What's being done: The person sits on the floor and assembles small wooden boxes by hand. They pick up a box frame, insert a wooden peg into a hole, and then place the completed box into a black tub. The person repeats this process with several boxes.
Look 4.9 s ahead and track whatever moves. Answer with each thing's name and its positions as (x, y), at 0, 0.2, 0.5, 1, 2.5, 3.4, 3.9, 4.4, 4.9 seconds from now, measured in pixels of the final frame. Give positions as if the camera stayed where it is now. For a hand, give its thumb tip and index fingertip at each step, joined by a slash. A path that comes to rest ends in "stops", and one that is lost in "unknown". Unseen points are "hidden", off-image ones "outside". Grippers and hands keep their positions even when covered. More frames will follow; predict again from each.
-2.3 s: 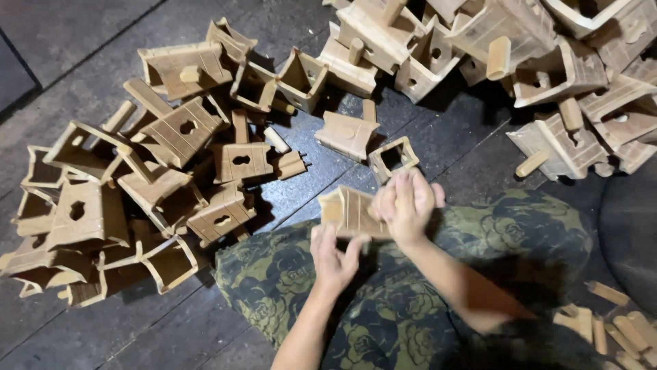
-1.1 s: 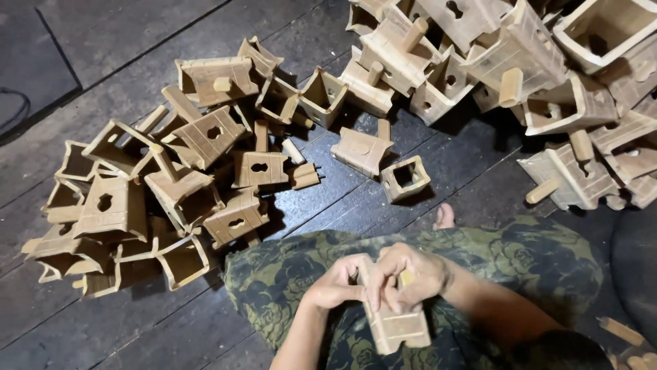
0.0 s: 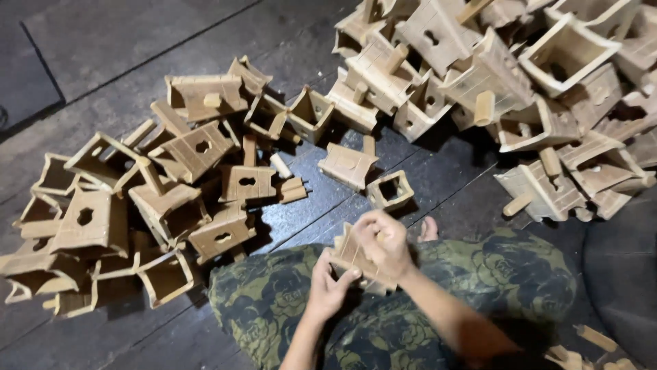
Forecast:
wooden box frame: (364, 259) (373, 324) (344, 242) (352, 250) (328, 230) (317, 239) stops
wooden peg: (382, 237) (380, 288) (368, 240) (374, 247) (355, 245) (344, 244) (346, 252) stops
left hand: (355, 276)/(345, 266) (351, 304)/(348, 293) (365, 262)/(338, 273) (366, 265)/(345, 266) (347, 243)/(339, 245) (334, 248)/(326, 260) stops
right hand: (362, 237)/(358, 233) (373, 309)/(349, 302) (394, 199)/(383, 212) (392, 208)/(386, 210) (353, 231)/(352, 249) (347, 251)/(348, 234) (347, 242)/(346, 250) stops

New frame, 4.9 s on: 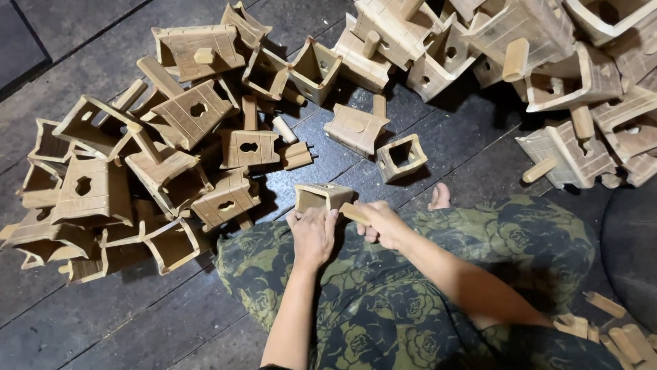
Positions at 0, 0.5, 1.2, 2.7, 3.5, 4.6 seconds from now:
wooden box frame: (323, 201) (323, 202) (324, 202) (356, 200) (358, 233) (373, 215)
wooden peg: (355, 214) (351, 210) (348, 210) hidden (363, 201) (380, 195)
left hand: (337, 210)/(331, 225) (338, 209)/(332, 226) (337, 209)/(332, 224) (377, 217)/(355, 220) (344, 225)/(335, 228) (388, 229)/(353, 222)
right hand: (355, 200)/(352, 215) (357, 204)/(357, 213) (351, 211)/(351, 207) (384, 155)/(368, 158) (364, 207)/(348, 176) (382, 153)/(379, 160)

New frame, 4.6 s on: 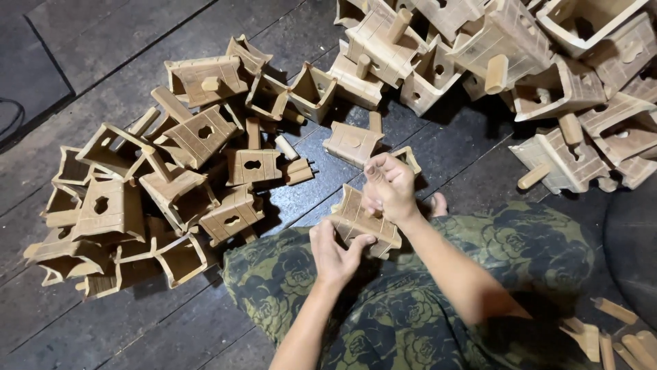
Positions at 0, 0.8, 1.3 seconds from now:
wooden box frame: (364, 222) (287, 205) (4, 191)
wooden peg: (371, 203) (287, 180) outside
left hand: (379, 236)/(346, 230) (289, 219)/(276, 230) outside/(0, 215)
right hand: (370, 164)/(368, 170) (393, 179)/(392, 165) (476, 177)/(475, 173)

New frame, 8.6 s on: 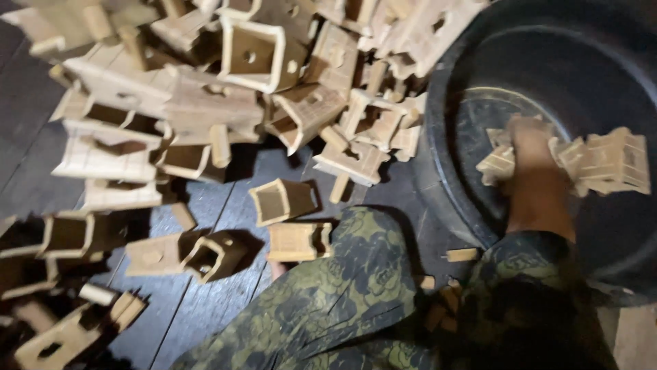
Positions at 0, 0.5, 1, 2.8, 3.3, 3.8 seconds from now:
pair of wooden box frames: (518, 156) (544, 154) (503, 179) (219, 305) hidden hidden
bunch of wooden box frames: (612, 161) hidden hidden (599, 162) (580, 153) (573, 150)
right hand: (509, 130)/(519, 130) (538, 136)/(549, 132) (491, 196)/(493, 184) (598, 143)/(655, 154) (604, 138)/(620, 128) (565, 163)/(586, 155)

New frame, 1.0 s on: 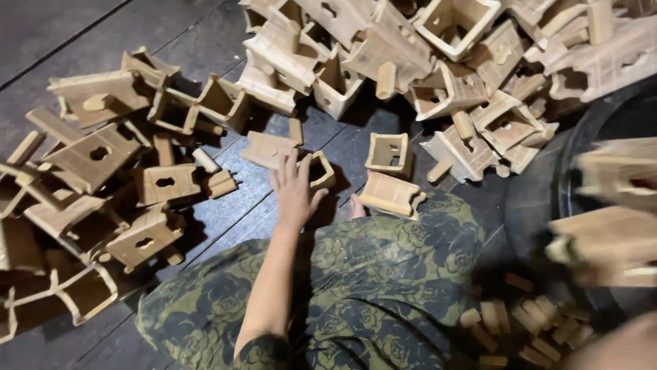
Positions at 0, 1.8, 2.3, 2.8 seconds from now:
pair of wooden box frames: (611, 214) (270, 233) hidden hidden
bunch of wooden box frames: hidden outside (655, 248) (654, 238)
left hand: (328, 194)/(310, 157) (233, 217)/(248, 215) unknown
right hand: (591, 225)/(597, 215) outside outside (646, 243)/outside

